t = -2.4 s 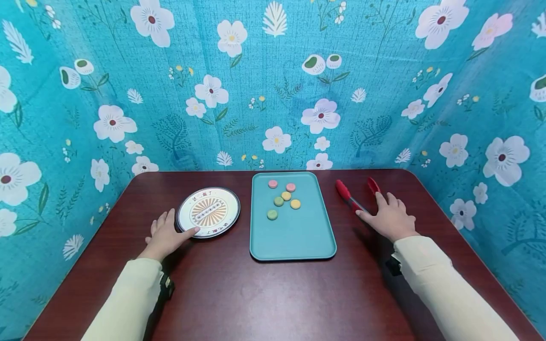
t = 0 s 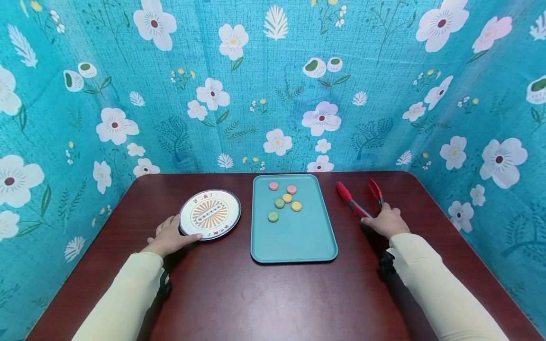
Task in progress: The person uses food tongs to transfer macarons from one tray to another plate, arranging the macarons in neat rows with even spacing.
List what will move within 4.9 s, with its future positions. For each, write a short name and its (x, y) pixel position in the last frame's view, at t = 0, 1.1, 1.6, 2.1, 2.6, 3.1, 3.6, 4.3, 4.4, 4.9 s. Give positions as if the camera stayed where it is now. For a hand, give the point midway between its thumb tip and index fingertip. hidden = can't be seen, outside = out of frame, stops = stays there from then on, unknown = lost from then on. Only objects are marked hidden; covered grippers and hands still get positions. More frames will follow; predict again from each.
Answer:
red-tipped metal food tongs: (366, 204) (366, 202) (364, 199) (358, 197) (352, 200) (342, 205) (333, 208) (326, 213) (326, 213) (321, 215)
right hand: (378, 217) (381, 213) (382, 211) (376, 208) (369, 210) (361, 214) (352, 218) (347, 222) (346, 222) (343, 224)

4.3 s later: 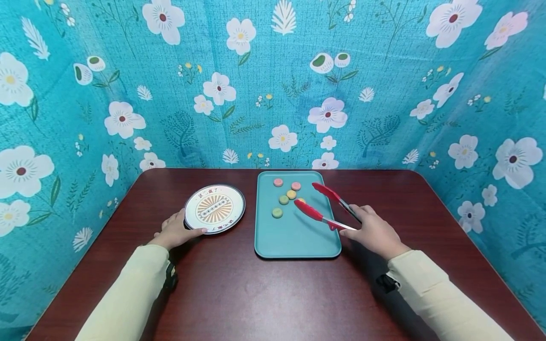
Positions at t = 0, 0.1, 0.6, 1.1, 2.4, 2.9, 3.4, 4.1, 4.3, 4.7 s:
red-tipped metal food tongs: (331, 210) (330, 210) (326, 212) (321, 214) (313, 222) (310, 223) (308, 223) stops
right hand: (352, 219) (351, 220) (348, 222) (343, 223) (334, 228) (329, 229) (328, 231) stops

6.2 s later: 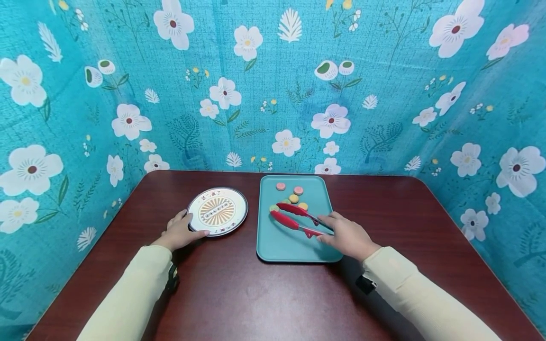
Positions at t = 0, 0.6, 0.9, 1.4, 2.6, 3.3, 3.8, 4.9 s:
red-tipped metal food tongs: (304, 222) (299, 217) (296, 213) (288, 204) (273, 196) (262, 194) (256, 194) (241, 199)
green macaron: (274, 208) (268, 204) (267, 201) (260, 192) (245, 184) (236, 183) (230, 184) (216, 190)
right hand: (324, 229) (318, 224) (315, 220) (308, 211) (290, 202) (279, 199) (272, 199) (257, 204)

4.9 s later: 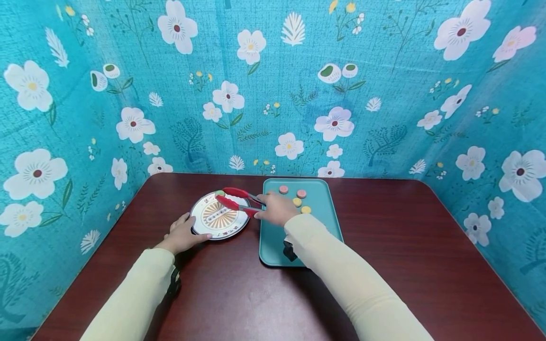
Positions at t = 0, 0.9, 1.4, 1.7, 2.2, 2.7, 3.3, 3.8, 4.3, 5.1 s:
red-tipped metal food tongs: (244, 202) (238, 205) (237, 206) (237, 207) (236, 208) (236, 208) (240, 205) (242, 203) (248, 199) (259, 199)
right hand: (260, 207) (254, 211) (252, 213) (252, 213) (252, 213) (253, 212) (256, 210) (259, 207) (265, 205) (277, 206)

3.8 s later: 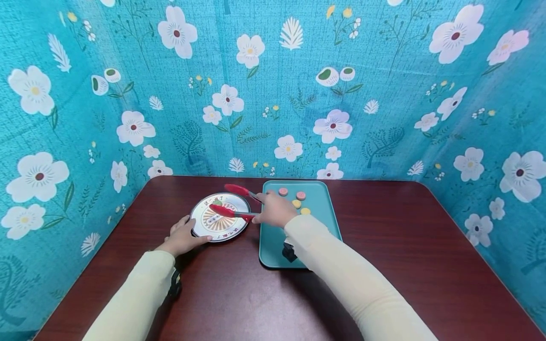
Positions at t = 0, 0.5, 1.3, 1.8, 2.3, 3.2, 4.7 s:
red-tipped metal food tongs: (242, 205) (247, 200) (258, 201) (269, 203) (279, 205) (291, 209) (306, 217)
right hand: (258, 208) (264, 206) (277, 207) (288, 210) (299, 212) (312, 219) (327, 225)

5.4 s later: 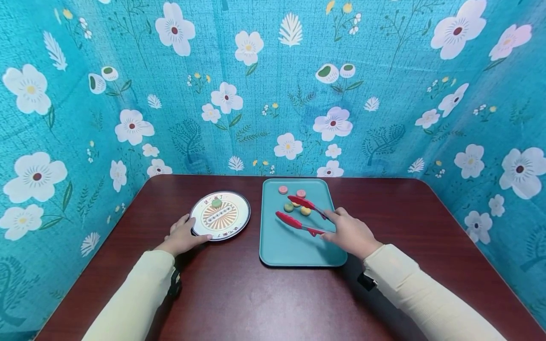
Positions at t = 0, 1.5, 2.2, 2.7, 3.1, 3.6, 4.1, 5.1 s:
red-tipped metal food tongs: (308, 218) (307, 220) (307, 218) (308, 218) (308, 218) (308, 215) (306, 212) (302, 204)
green macaron: (288, 207) (288, 207) (288, 207) (287, 208) (286, 207) (285, 204) (283, 201) (278, 193)
right hand: (328, 226) (326, 226) (326, 225) (327, 225) (327, 225) (327, 223) (326, 220) (321, 212)

